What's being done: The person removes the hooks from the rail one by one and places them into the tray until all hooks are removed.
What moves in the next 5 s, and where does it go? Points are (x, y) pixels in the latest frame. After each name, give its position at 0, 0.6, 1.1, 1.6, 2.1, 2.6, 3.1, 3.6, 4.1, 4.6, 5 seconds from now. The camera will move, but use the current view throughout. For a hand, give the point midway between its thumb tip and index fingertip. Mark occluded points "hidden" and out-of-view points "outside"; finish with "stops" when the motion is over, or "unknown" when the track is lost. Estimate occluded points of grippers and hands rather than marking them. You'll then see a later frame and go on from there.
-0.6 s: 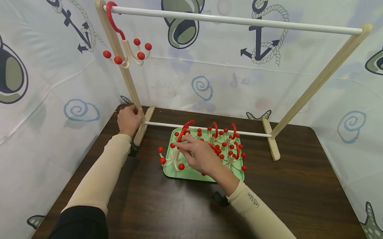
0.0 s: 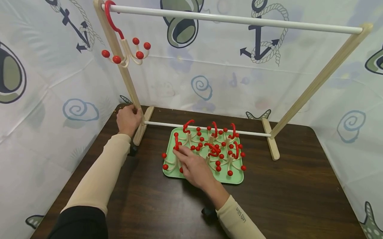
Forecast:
red and cream multi-prong hook: (177, 158) (177, 159) (178, 152) stops
red and cream multi-prong hook: (124, 44) (124, 44) (124, 44) (124, 44) (124, 44) (124, 44) (124, 44) (124, 44) (124, 42) (133, 42) (142, 32)
right hand: (172, 156) (170, 162) (170, 154) (173, 153) (173, 156) (170, 151) (147, 110) (119, 59) (103, 46) (114, 41) (120, 28)

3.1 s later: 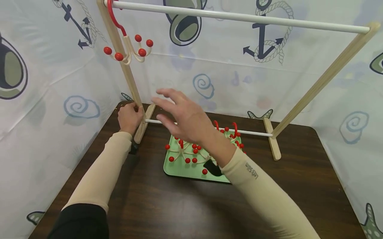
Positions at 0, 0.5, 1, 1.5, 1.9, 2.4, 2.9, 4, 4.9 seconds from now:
red and cream multi-prong hook: (127, 42) (127, 42) (126, 39) (136, 39) (145, 29) (152, 49) (164, 122) (180, 164) (178, 166)
right hand: (150, 109) (122, 57) (106, 43) (117, 38) (123, 25) (134, 41) (153, 114) (169, 161) (177, 178)

